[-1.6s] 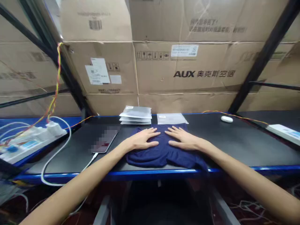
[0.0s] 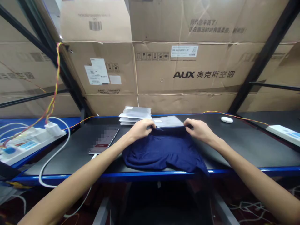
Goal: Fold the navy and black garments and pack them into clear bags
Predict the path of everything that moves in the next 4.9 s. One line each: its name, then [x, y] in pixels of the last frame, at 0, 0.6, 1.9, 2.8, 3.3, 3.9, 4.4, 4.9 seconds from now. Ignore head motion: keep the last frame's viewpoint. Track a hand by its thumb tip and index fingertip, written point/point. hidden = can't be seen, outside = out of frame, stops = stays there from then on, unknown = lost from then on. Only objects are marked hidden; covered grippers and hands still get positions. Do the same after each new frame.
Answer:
navy garment: [163, 149] [165, 148] [163, 139] [150, 139] [150, 136] [171, 139] [159, 141] [170, 141]
left hand: [150, 129]/[156, 130] [153, 138]/[156, 137] [140, 137]/[138, 139] [131, 140]/[130, 138] [146, 127]/[148, 120] [168, 145]/[169, 140] [144, 141]/[136, 145] [171, 147]/[171, 138]
right hand: [187, 128]/[183, 126] [185, 140]/[180, 137] [189, 140]/[192, 140] [157, 151]/[151, 141] [156, 141]/[152, 130] [180, 144]/[175, 135] [172, 144]/[167, 136] [185, 147]/[180, 137]

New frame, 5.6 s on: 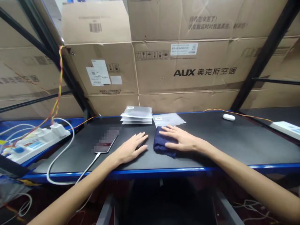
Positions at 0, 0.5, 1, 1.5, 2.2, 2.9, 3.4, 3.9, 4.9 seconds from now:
navy garment: [164, 141] [174, 137] [175, 137] [176, 137] [167, 139] [167, 128] hidden hidden hidden
left hand: [147, 147]/[149, 136] [153, 141]/[155, 130] [161, 131]/[163, 124] [157, 127]/[158, 129] [159, 131]/[163, 132] [158, 128]/[164, 123] [158, 128]/[162, 124] [158, 128]/[164, 127] [151, 128]/[160, 124]
right hand: [166, 146]/[160, 133] [176, 144]/[169, 132] [181, 147]/[171, 133] [181, 141]/[172, 135] [173, 145]/[163, 136] [166, 132]/[163, 124] [162, 128]/[164, 124] [166, 129]/[163, 125] [181, 131]/[173, 127]

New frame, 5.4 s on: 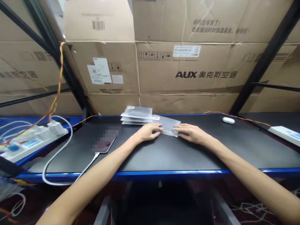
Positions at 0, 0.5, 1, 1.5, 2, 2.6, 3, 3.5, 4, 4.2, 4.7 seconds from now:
clear plastic bag with white label: [167, 126] [166, 126] [163, 125] [164, 125] [170, 130] [174, 133] [143, 103] [142, 108] [139, 108] stops
left hand: [159, 133]/[163, 130] [158, 130]/[162, 130] [169, 139]/[170, 136] [166, 137]/[168, 137] [151, 130]/[151, 132] [165, 135]/[173, 129] [140, 108]/[145, 102] [147, 116]/[145, 107] [158, 141]/[158, 131] [158, 141]/[158, 130] unknown
right hand: [180, 134]/[172, 130] [176, 135]/[172, 134] [174, 136]/[169, 136] [176, 136]/[170, 136] [188, 140]/[183, 140] [189, 139]/[183, 137] [186, 141]/[181, 139] [181, 144]/[176, 140] [167, 141]/[163, 131] [165, 140]/[162, 130] unknown

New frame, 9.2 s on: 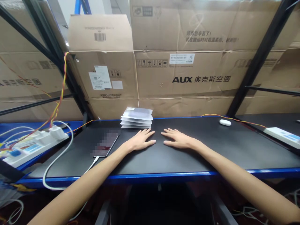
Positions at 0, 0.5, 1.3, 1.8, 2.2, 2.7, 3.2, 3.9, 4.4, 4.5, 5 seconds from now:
clear plastic bag with white label: [138, 112] [138, 112] [138, 112] [138, 112] [138, 112] [143, 113] [145, 112] [165, 134] [165, 134] [165, 134] [169, 132]

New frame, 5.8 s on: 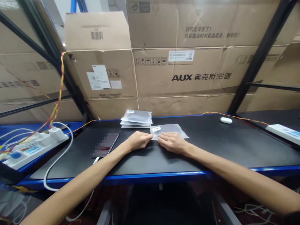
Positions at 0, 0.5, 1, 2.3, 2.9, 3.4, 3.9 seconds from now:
navy garment: hidden hidden hidden hidden [166, 150] [166, 149] [166, 141]
clear plastic bag with white label: [169, 131] [161, 131] [161, 131] [160, 132] [167, 127] [169, 124] [169, 122]
left hand: [149, 138]/[150, 141] [139, 134]/[144, 135] [151, 142]/[157, 139] [157, 138]/[161, 135] [157, 147]/[160, 146] [157, 146]/[161, 146] [161, 146]/[162, 138]
right hand: [160, 141]/[159, 143] [180, 140]/[178, 140] [177, 140]/[177, 142] [175, 142]/[174, 144] [184, 136]/[183, 138] [176, 129]/[175, 129] [176, 126]/[174, 124]

